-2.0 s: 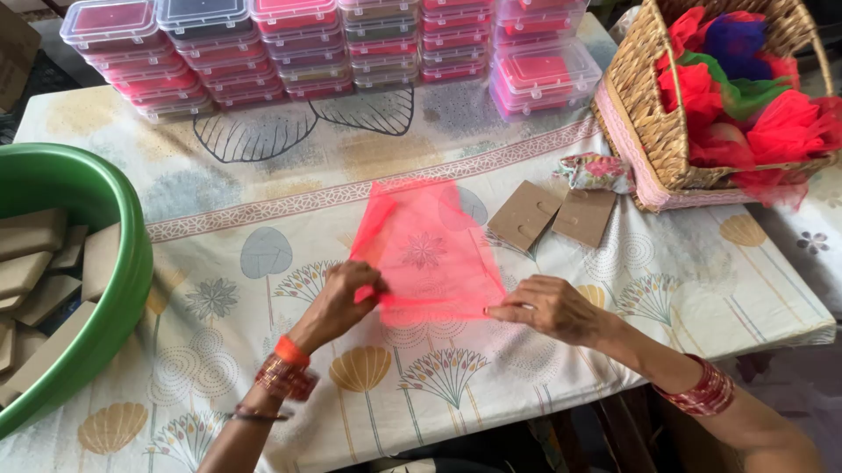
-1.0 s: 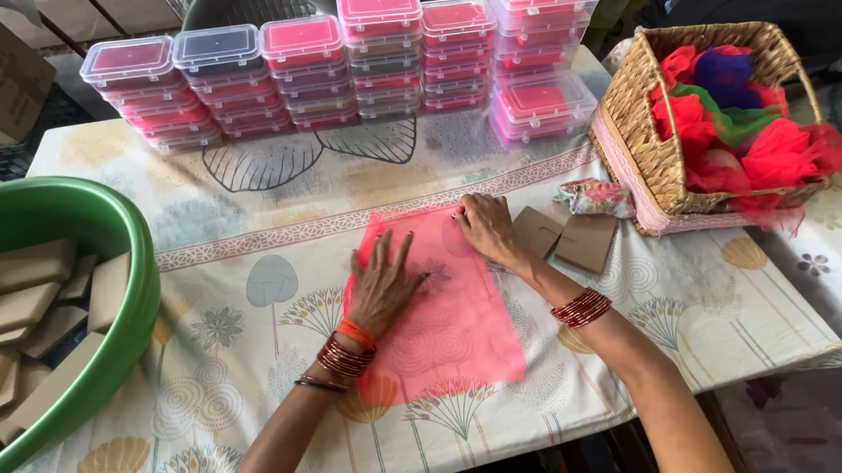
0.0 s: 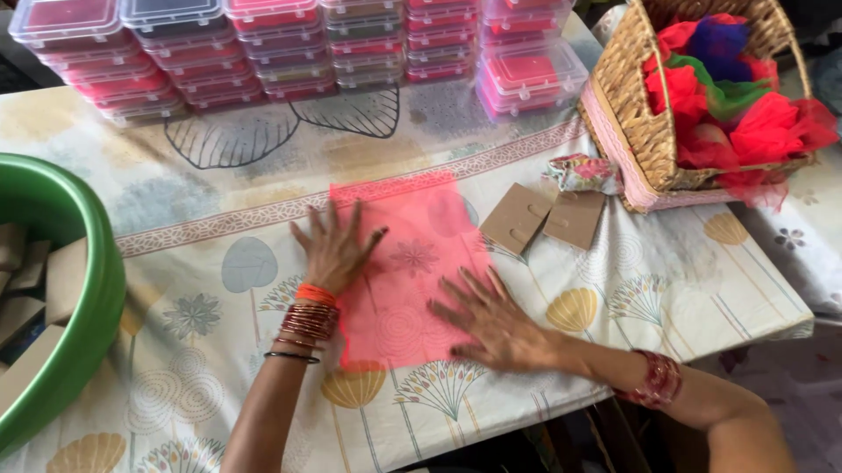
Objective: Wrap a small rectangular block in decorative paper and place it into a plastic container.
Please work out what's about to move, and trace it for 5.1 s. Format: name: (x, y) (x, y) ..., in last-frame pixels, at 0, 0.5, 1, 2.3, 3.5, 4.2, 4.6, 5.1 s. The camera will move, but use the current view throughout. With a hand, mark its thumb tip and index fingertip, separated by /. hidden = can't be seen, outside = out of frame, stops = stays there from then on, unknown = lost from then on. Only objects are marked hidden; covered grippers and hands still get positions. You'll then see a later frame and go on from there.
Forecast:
brown rectangular cardboard block: (516, 218) (516, 218) (518, 230) (402, 243) (413, 237) stops
left hand: (385, 234)/(357, 199) (390, 226)/(358, 188) (371, 239)/(343, 204) (393, 265)/(380, 220) (400, 251)/(410, 224) (516, 213)/(533, 236) (456, 308)/(454, 304) (419, 248)/(424, 216)
right hand: (448, 354)/(429, 297) (673, 236)/(647, 169) (545, 242)/(502, 202) (415, 280)/(399, 221) (609, 194)/(596, 191) (596, 226)/(564, 221) (584, 222)/(599, 169) (563, 230)/(574, 173)

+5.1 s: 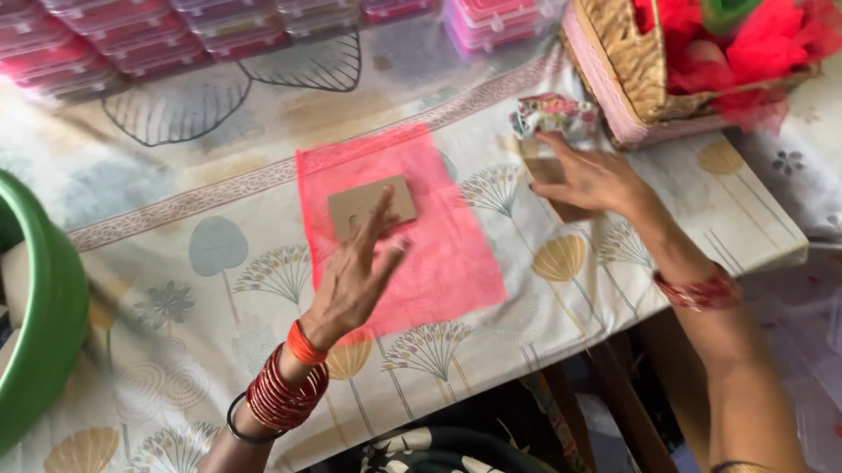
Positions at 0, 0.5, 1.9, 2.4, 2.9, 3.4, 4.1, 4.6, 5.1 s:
brown rectangular cardboard block: (370, 208) (370, 208) (383, 228) (385, 228) (399, 238) (393, 228) (391, 223) hidden hidden
brown rectangular cardboard block: (559, 181) (410, 193) (381, 213) (383, 211) (397, 221) (392, 211) (391, 208) stops
left hand: (374, 228)/(383, 192) (398, 244)/(372, 191) (362, 252)/(352, 188) (357, 255)/(348, 191) (368, 264)/(363, 199) (364, 252)/(362, 190) (367, 243)/(358, 178) (337, 165)/(318, 147) (327, 174)/(316, 169)
right hand: (538, 192)/(549, 128) (414, 201)/(420, 135) (418, 241)/(398, 178) (420, 239)/(399, 178) (437, 249)/(416, 187) (429, 238)/(412, 176) (427, 220)/(412, 156) (413, 148)/(418, 133) (426, 141)/(431, 135)

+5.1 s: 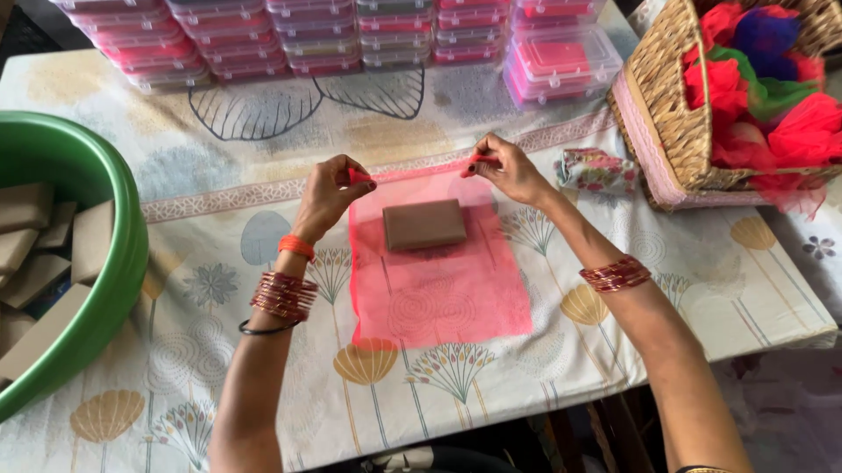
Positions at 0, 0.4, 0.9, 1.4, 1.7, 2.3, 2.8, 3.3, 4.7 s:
pink sheer wrapping sheet: (434, 258) (423, 279) (428, 280) (423, 277) (433, 277) (433, 277) (428, 273) (431, 276) (433, 302)
left hand: (371, 186)/(361, 179) (354, 255)/(354, 255) (338, 243)/(356, 244) (414, 248)/(409, 203) (420, 245)/(412, 197) (420, 257)/(407, 198) (409, 268)/(402, 187) (398, 264)/(393, 206) (415, 302)/(396, 268)
right hand: (469, 167)/(475, 162) (474, 243)/(474, 232) (483, 258)/(478, 244) (470, 264)/(468, 218) (473, 218)/(467, 190) (443, 258)/(429, 200) (438, 247)/(432, 202) (450, 234)/(427, 210) (455, 308)/(429, 250)

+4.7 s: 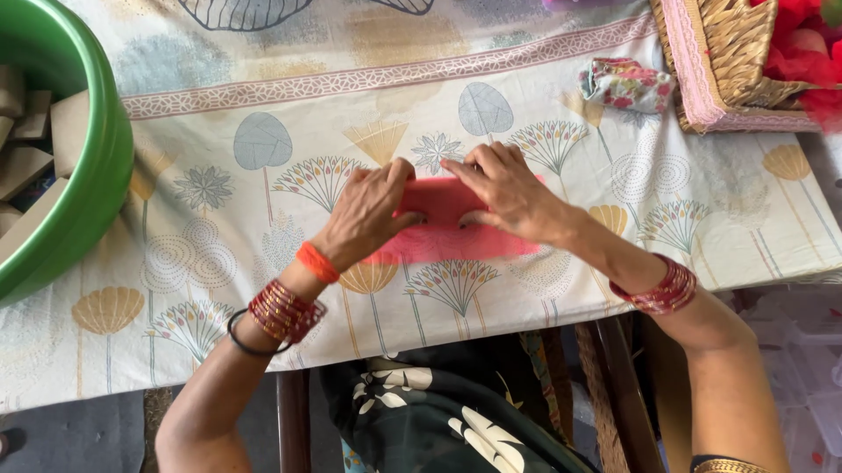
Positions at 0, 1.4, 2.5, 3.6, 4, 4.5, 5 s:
pink sheer wrapping sheet: (443, 218) (458, 260) (459, 169) (456, 168) (457, 178) (451, 178) (458, 171)
left hand: (424, 220)/(405, 182) (398, 274)/(414, 252) (400, 180)/(422, 155) (427, 159)/(423, 163) (451, 165)/(436, 170) (452, 167)/(453, 168) (457, 167)/(471, 146)
right hand: (466, 229)/(442, 164) (510, 281)/(489, 254) (534, 155)/(489, 141) (477, 176)/(469, 162) (469, 170)/(471, 156) (464, 176)/(462, 152) (466, 171)/(468, 129)

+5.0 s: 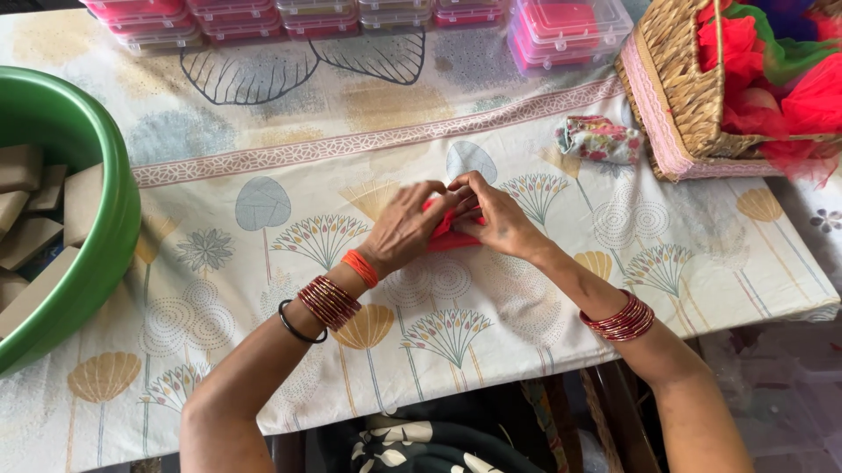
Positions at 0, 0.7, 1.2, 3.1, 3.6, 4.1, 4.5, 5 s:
pink sheer wrapping sheet: (447, 226) (445, 228) (452, 225) hidden (326, 194) (281, 206) (250, 210) (263, 208)
clear plastic lidded container: hidden hidden hidden hidden outside (610, 217) (387, 215) (396, 214)
left hand: (445, 223)/(457, 204) (441, 221)/(424, 217) (446, 229)/(447, 202) unknown
right hand: (455, 226)/(454, 188) (454, 229)/(458, 214) (454, 225)/(454, 207) (728, 416)/(758, 444) (720, 350)/(771, 351) (632, 283)/(671, 249) (444, 278)/(425, 241) (448, 266)/(440, 254)

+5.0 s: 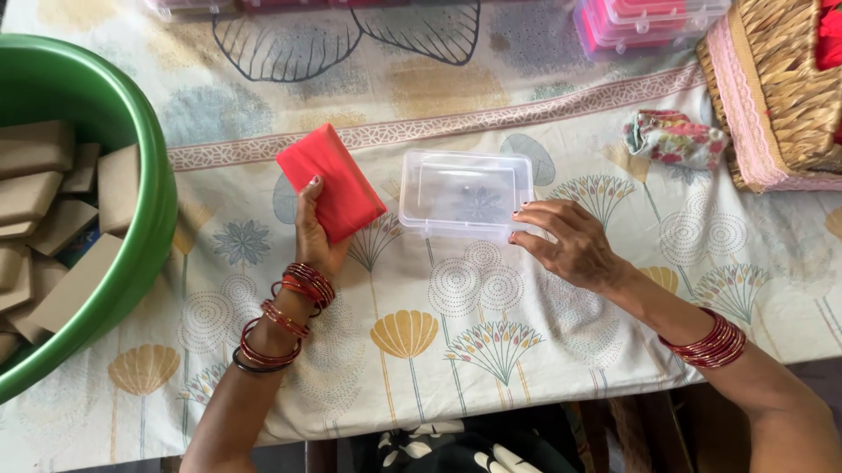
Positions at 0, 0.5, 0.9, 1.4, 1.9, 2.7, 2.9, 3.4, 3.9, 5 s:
pink sheer wrapping sheet: (330, 181) (345, 183) (497, 247) (475, 216) (476, 211) (473, 209) (473, 209) (473, 209) (477, 193) outside
clear plastic lidded container: (466, 193) (475, 197) (499, 218) (495, 229) (489, 224) (476, 211) (474, 209) (472, 209) (477, 193) outside
left hand: (314, 182)/(328, 172) (339, 189)/(347, 183) (478, 275)/(504, 204) (485, 232)/(466, 210) (484, 222)/(480, 186) (412, 244)/(401, 195) (432, 196)/(401, 143) (437, 198)/(411, 156) (371, 175)/(382, 155) (372, 178)/(398, 179)
right hand: (515, 248)/(511, 237) (522, 234)/(515, 226) (557, 180)/(564, 168) (551, 201)/(555, 190) (545, 201)/(550, 192) (517, 262)/(515, 242) (512, 257)/(509, 244) (504, 254)/(506, 242) (492, 225)/(473, 216) outside

